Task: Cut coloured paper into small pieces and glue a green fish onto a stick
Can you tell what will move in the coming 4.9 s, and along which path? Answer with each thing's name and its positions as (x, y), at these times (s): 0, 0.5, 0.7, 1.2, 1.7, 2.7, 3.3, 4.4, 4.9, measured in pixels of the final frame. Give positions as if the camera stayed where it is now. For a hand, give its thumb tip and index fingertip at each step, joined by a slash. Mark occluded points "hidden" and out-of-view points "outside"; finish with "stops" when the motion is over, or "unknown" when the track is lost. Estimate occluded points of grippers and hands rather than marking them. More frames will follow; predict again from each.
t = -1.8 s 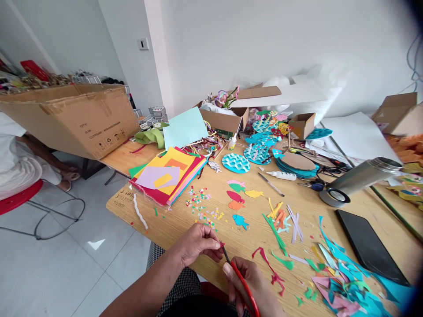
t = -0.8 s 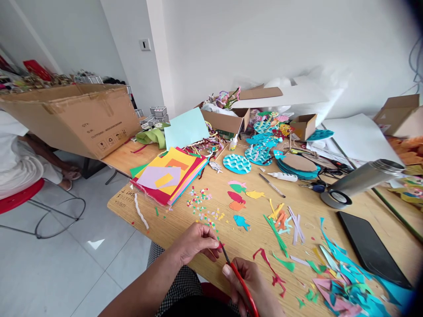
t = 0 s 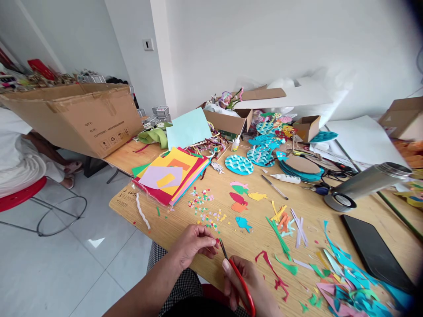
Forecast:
small red paper piece: (217, 241) (222, 239) (223, 238) (224, 238) (225, 238) (223, 244) stops
left hand: (219, 242)/(216, 243) (224, 240)/(222, 242) (226, 240)/(223, 242) (227, 241)/(224, 244) (228, 241)/(226, 244) (224, 245)/(221, 247) (222, 249)/(220, 248) (223, 247)/(222, 248) (223, 245)/(221, 247)

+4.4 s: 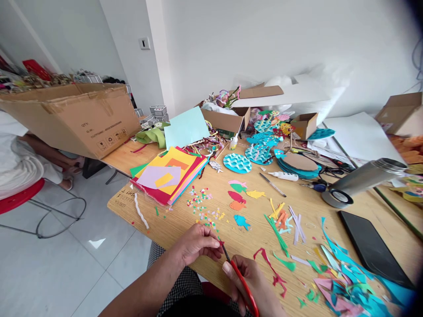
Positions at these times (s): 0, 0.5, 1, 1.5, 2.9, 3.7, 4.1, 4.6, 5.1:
red-handled scissors: (239, 276) (239, 276) (235, 275) (230, 270) (228, 266) stops
small red paper piece: (221, 244) (221, 244) (217, 244) (212, 238) (215, 232) (216, 232) stops
left hand: (221, 245)/(220, 246) (221, 243)/(219, 245) (217, 244)/(214, 245) (214, 237)/(210, 238) (218, 233)/(215, 239) (218, 233)/(216, 240) stops
right hand: (218, 263)/(229, 277) (217, 263)/(229, 276) (214, 264)/(227, 275) (213, 255)/(222, 271) (211, 253)/(222, 267) (212, 254)/(224, 267) (212, 254)/(225, 267) (213, 256)/(227, 270) (214, 256)/(228, 269)

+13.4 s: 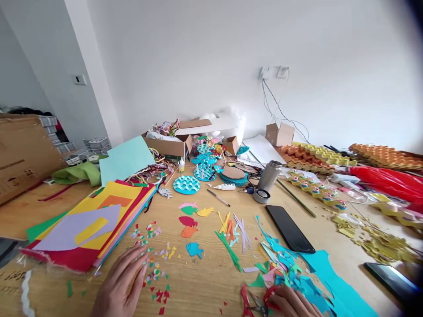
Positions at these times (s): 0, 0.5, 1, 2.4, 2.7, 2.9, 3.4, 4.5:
red-handled scissors: hidden hidden hidden (269, 303) (269, 303) (269, 303) outside outside
white glue bottle: (226, 187) (226, 187) (226, 187) hidden (315, 281) (281, 268) (308, 266) (295, 275)
long red paper offcut: (246, 299) (246, 299) (246, 299) (246, 299) (246, 299) (246, 299) hidden (251, 290)
pile of coloured paper scraps: (286, 275) (286, 275) (286, 275) (286, 275) (286, 275) (286, 275) (286, 275) (297, 281)
left hand: (143, 271)/(151, 256) (152, 248)/(159, 230) (169, 228)/(175, 212) (227, 252)/(230, 222) (232, 244)/(238, 225) (229, 243)/(235, 224) outside outside

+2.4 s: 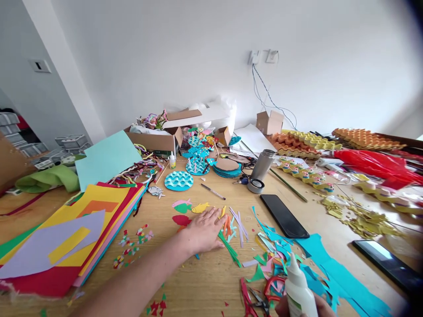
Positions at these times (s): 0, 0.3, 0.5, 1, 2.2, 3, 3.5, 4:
red-handled scissors: (268, 298) (268, 298) (268, 298) outside outside hidden hidden outside
white glue bottle: hidden (316, 271) (281, 261) (308, 257) (294, 265) (259, 303) (282, 271) (272, 229)
long red paper offcut: (246, 298) (246, 298) (246, 298) hidden (251, 285) hidden hidden hidden
pile of coloured paper scraps: (278, 267) (278, 267) (278, 267) (278, 267) (297, 273) (313, 285) (320, 280) (310, 278)
left hand: (224, 248)/(226, 216) (229, 239)/(234, 218) (226, 239)/(231, 219) outside outside unknown

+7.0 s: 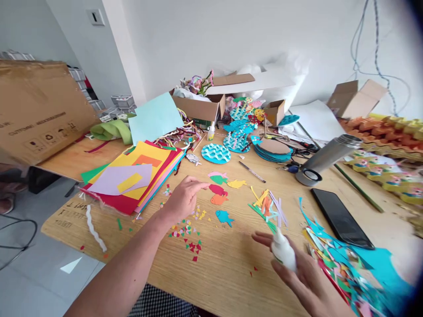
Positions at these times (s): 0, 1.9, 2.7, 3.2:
white glue bottle: (283, 251) hidden hidden (271, 192)
left hand: (193, 193)/(214, 187) (188, 187)/(204, 175) (205, 205)/(223, 203) (215, 226)/(228, 222)

